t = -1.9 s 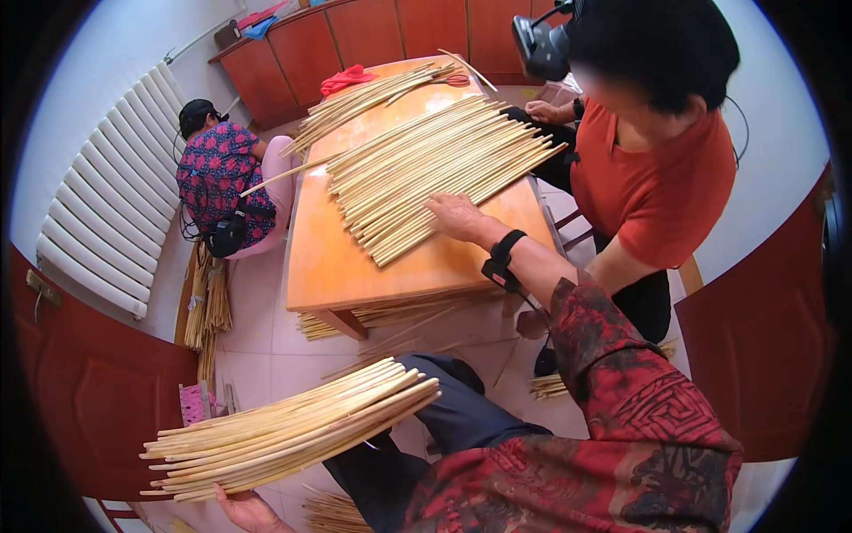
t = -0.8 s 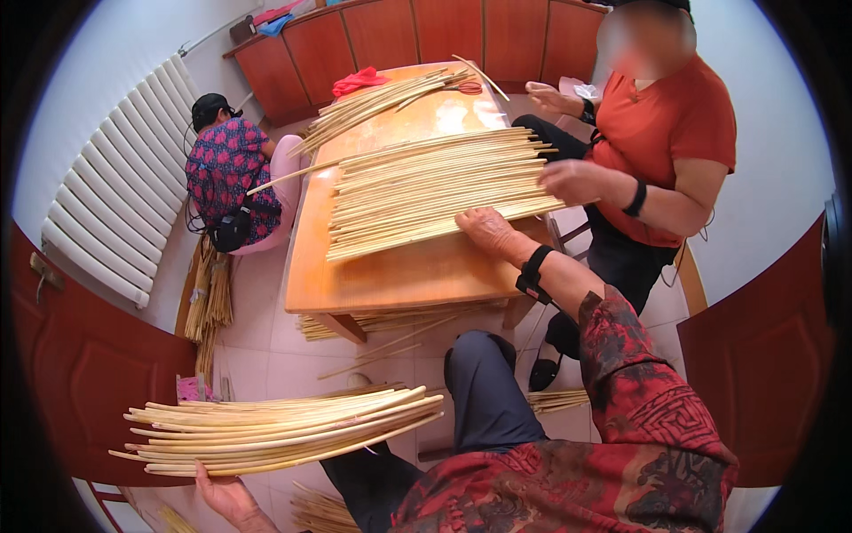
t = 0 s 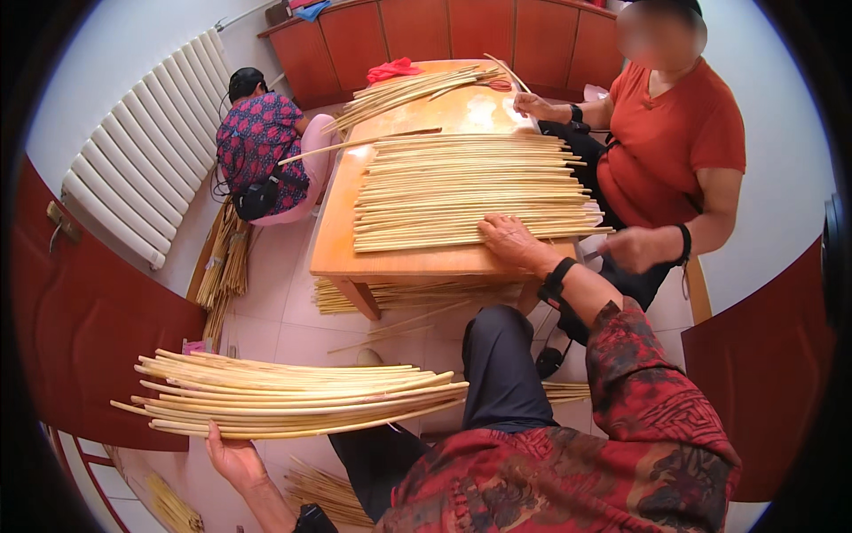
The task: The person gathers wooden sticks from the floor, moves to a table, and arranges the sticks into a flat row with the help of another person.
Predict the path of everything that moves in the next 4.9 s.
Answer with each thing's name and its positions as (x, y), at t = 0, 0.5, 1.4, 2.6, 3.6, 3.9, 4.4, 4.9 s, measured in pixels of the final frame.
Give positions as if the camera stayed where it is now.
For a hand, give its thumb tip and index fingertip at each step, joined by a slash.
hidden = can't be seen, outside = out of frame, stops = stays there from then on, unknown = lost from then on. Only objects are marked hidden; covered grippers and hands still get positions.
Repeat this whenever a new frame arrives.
panel of wooden sticks: (286, 397) (262, 364) (206, 346) (246, 349) (248, 341) (246, 339) (240, 349) (240, 334)
panel of wooden sticks: (473, 189) (464, 198) (464, 198) (474, 192) (464, 125) (450, 125) (474, 162) (484, 170)
left hand: (210, 427)/(209, 411) (155, 371)/(159, 350) (84, 278)/(96, 260) (131, 307)/(141, 293) (141, 325)/(150, 313) (144, 323)/(152, 310) (139, 334)/(151, 326) (142, 331)/(155, 323)
right hand: (483, 242)/(479, 228) (436, 320)/(425, 314) (296, 417)/(273, 369) (487, 248)/(481, 232) (493, 68)/(492, 67) (486, 55)/(484, 50) (485, 121)/(483, 116) (498, 128)/(491, 120)

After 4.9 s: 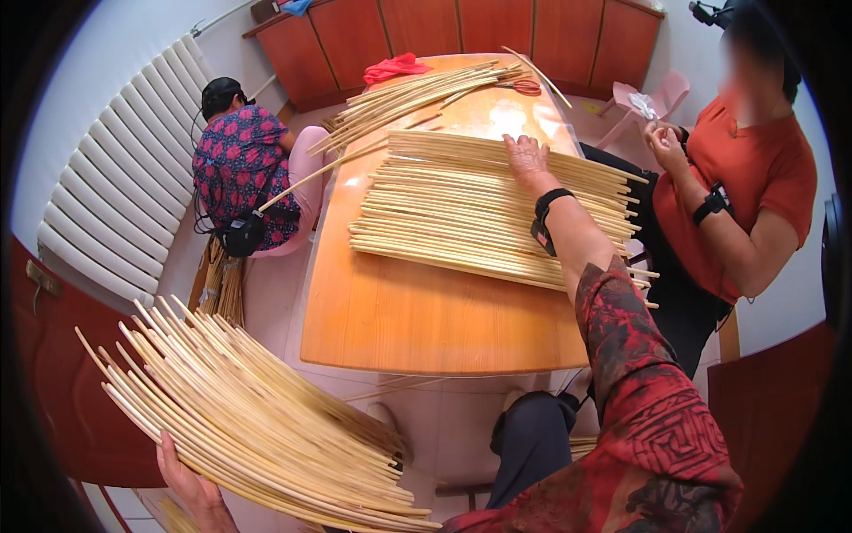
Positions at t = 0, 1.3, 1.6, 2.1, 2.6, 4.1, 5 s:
panel of wooden sticks: (249, 416) (258, 436) (257, 432) (261, 431) (238, 416) (271, 296) (287, 348)
panel of wooden sticks: (493, 203) (495, 260) (499, 262) (498, 267) (477, 260) (594, 268) (568, 317)
left hand: (161, 434)/(169, 417) (165, 432)/(169, 413) (165, 435)/(169, 417) (163, 430)/(169, 412) (150, 430)/(155, 412) (124, 166)/(146, 166) (143, 285)/(159, 257)
right hand: (511, 154)/(502, 143) (485, 339)/(473, 322) (484, 339)/(475, 329) (492, 305)/(480, 295) (539, 192)/(543, 182) (682, 314)/(676, 299) (646, 351)/(639, 329)

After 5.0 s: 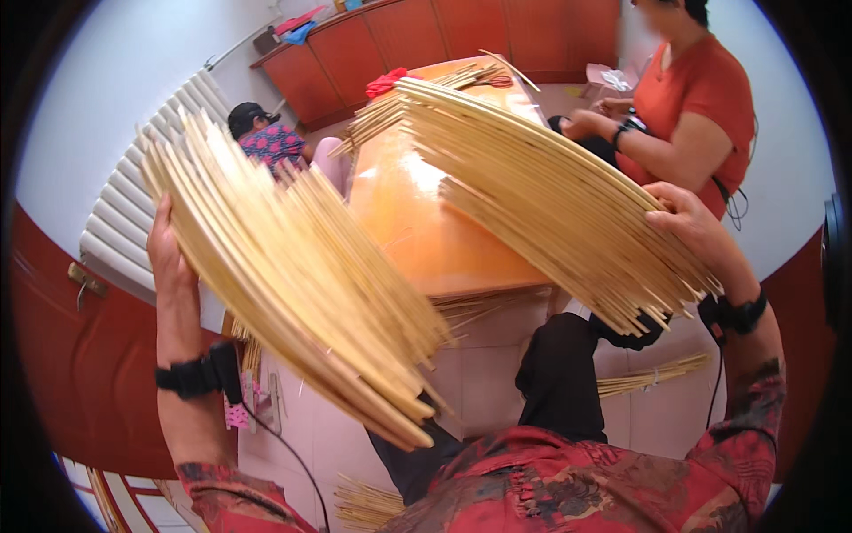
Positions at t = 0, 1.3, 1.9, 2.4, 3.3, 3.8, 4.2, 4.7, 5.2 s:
panel of wooden sticks: (293, 273) (262, 372) (265, 393) (260, 384) (262, 372) (265, 382) (257, 376) (264, 377) (260, 367)
panel of wooden sticks: (559, 200) (437, 184) (475, 245) (477, 246) (476, 133) (482, 181) stops
left hand: (176, 188)/(194, 175) (159, 353)/(172, 336) (150, 372)/(165, 365) (156, 371)/(170, 362) (162, 365)/(176, 352) (158, 367)/(173, 356) (160, 367)/(174, 356) (163, 370)/(175, 367) (164, 372)/(179, 363)
right hand: (655, 216)/(643, 205) (495, 82)/(494, 84) (507, 162)/(509, 163) (515, 158)/(518, 157) (527, 143)/(517, 138) (529, 229)/(524, 213) (476, 245)/(477, 210) (443, 160)/(456, 140) unknown

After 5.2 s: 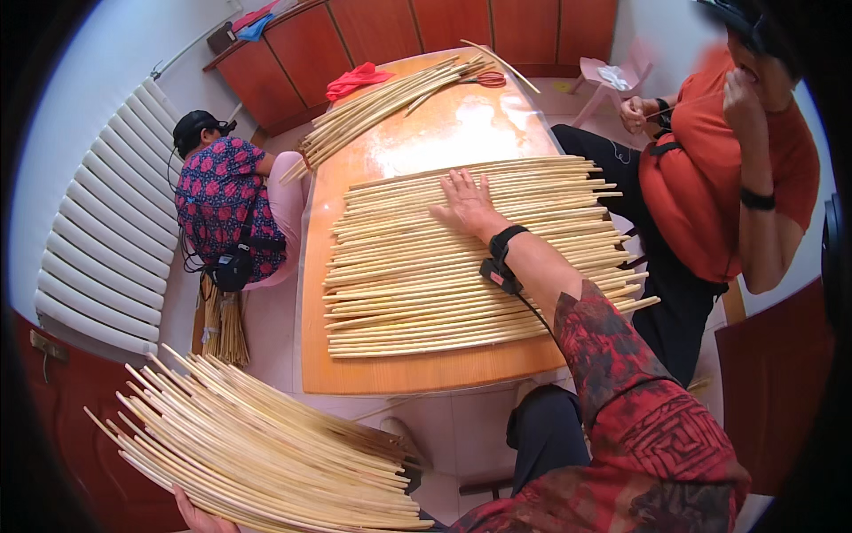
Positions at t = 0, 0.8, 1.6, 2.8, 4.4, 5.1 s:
panel of wooden sticks: (260, 453) (265, 462) (276, 466) (271, 472) (261, 464) (263, 465)

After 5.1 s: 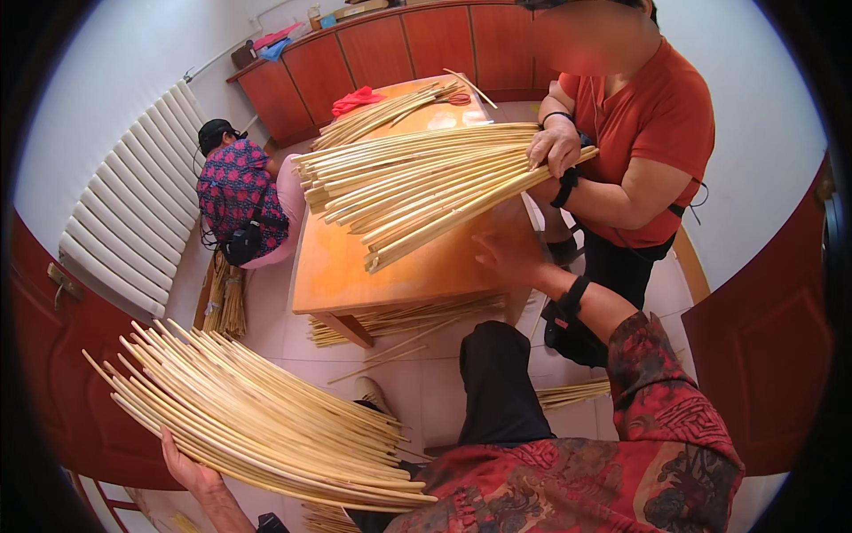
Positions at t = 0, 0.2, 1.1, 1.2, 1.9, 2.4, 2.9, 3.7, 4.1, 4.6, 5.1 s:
right hand: (479, 267)/(476, 245) (483, 246)/(480, 224) (484, 258)/(479, 241) (490, 263)/(483, 246) (498, 278)/(492, 259) (461, 272)/(454, 259) (427, 284)/(418, 273) (442, 283)/(433, 260) (437, 278)/(429, 257) (476, 273)/(468, 254) (467, 305)/(459, 298)

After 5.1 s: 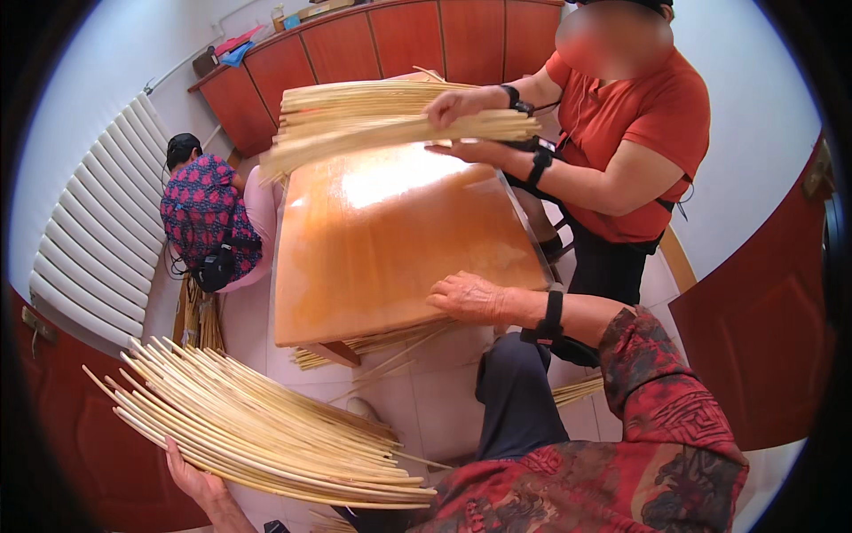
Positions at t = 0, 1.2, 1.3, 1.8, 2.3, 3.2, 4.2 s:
panel of wooden sticks: (256, 426) (190, 378) (198, 375) (204, 371) (290, 359) (362, 290) (343, 316)
left hand: (166, 437)/(171, 421) (67, 378)/(80, 344) (69, 385)/(81, 348) (72, 431)/(77, 404) (188, 410)/(193, 400) (312, 354)/(307, 350) (292, 333)/(292, 325)
right hand: (450, 307)/(442, 301) (427, 262)/(426, 253) (393, 275)/(392, 262) (323, 309)/(310, 312) (372, 273)/(367, 276) (422, 233)/(418, 236) (357, 268)/(364, 250)

